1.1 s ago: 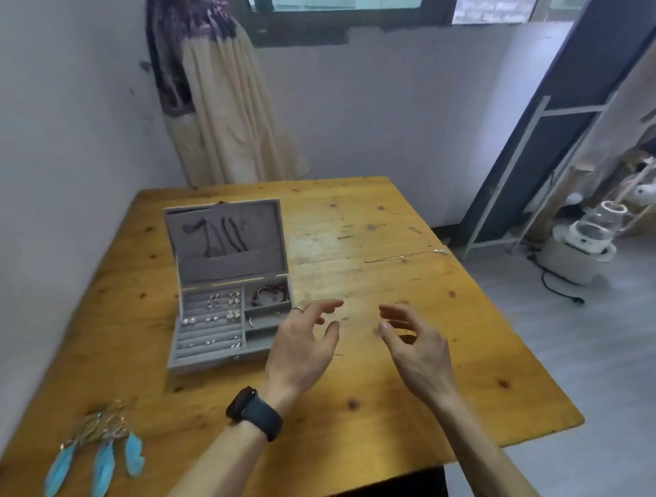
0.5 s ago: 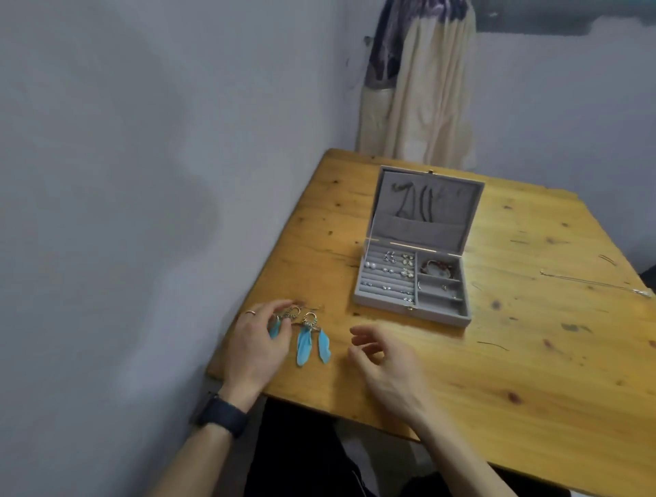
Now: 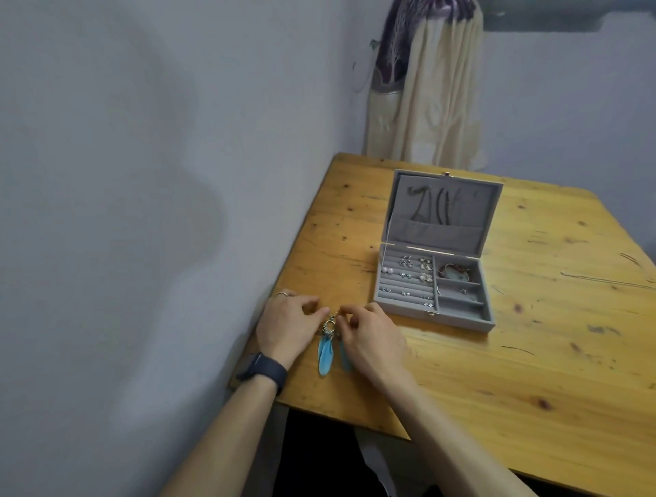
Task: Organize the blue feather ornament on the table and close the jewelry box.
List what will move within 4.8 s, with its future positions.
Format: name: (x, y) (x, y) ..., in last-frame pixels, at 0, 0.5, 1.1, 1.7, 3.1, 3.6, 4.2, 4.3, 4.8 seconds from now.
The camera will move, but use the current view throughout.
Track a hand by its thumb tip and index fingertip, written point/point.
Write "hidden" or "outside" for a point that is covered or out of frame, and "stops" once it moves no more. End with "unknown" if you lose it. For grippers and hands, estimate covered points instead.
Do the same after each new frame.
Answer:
blue feather earring: (297, 340) (296, 347) (490, 344) (623, 360) (588, 338) (595, 334) (636, 332) (644, 331) outside
blue feather earring: (328, 346) (327, 349) (554, 350) outside outside (655, 307) outside outside outside
left hand: (327, 303)/(317, 294) (324, 300)/(324, 301) (515, 305)/(515, 306) (647, 322)/(645, 326) (622, 299)/(651, 295) (616, 294)/(643, 291) (626, 295)/(654, 292) (630, 295)/(655, 291) outside
right hand: (339, 313)/(342, 305) (340, 313)/(342, 316) (590, 333)/(587, 333) outside outside outside outside outside outside

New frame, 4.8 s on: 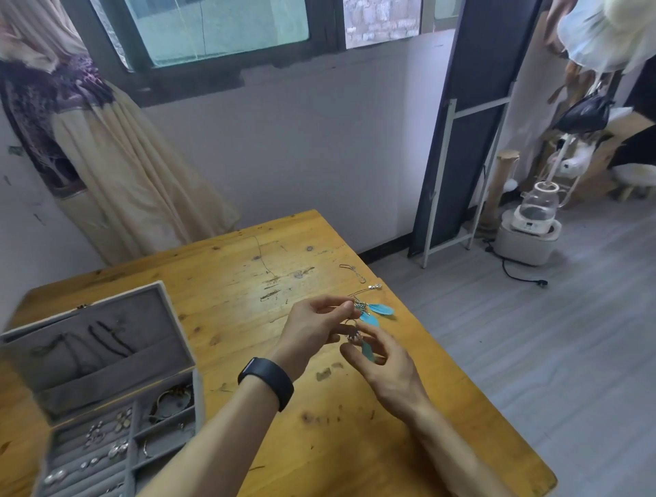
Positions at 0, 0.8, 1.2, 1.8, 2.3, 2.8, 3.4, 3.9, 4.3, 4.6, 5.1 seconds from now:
blue feather earring: (363, 345) (383, 331) (398, 316) (383, 331) (377, 339) (384, 337) stops
gray jewelry box: (113, 398) (113, 398) (113, 398) (113, 398) (113, 398) (113, 398) (113, 398) (137, 400) (126, 411) (137, 434) (139, 444)
left hand: (351, 302)/(354, 301) (352, 328)/(352, 327) (373, 323)/(374, 322) (357, 330)/(353, 329) (355, 341)/(352, 338) (321, 384)/(323, 353) (30, 467)/(35, 434) (36, 421)/(28, 396) (1, 441)/(42, 421) outside/(42, 443) outside/(40, 480)
right hand: (345, 345)/(350, 326) (394, 321)/(398, 325) (414, 302)/(413, 306) (398, 315)/(402, 314) (389, 342)/(389, 331) (351, 386)/(346, 362) (138, 437)/(123, 422) (124, 296)/(156, 279) (127, 304)/(132, 305) (154, 370)/(166, 348) (189, 477)/(196, 439)

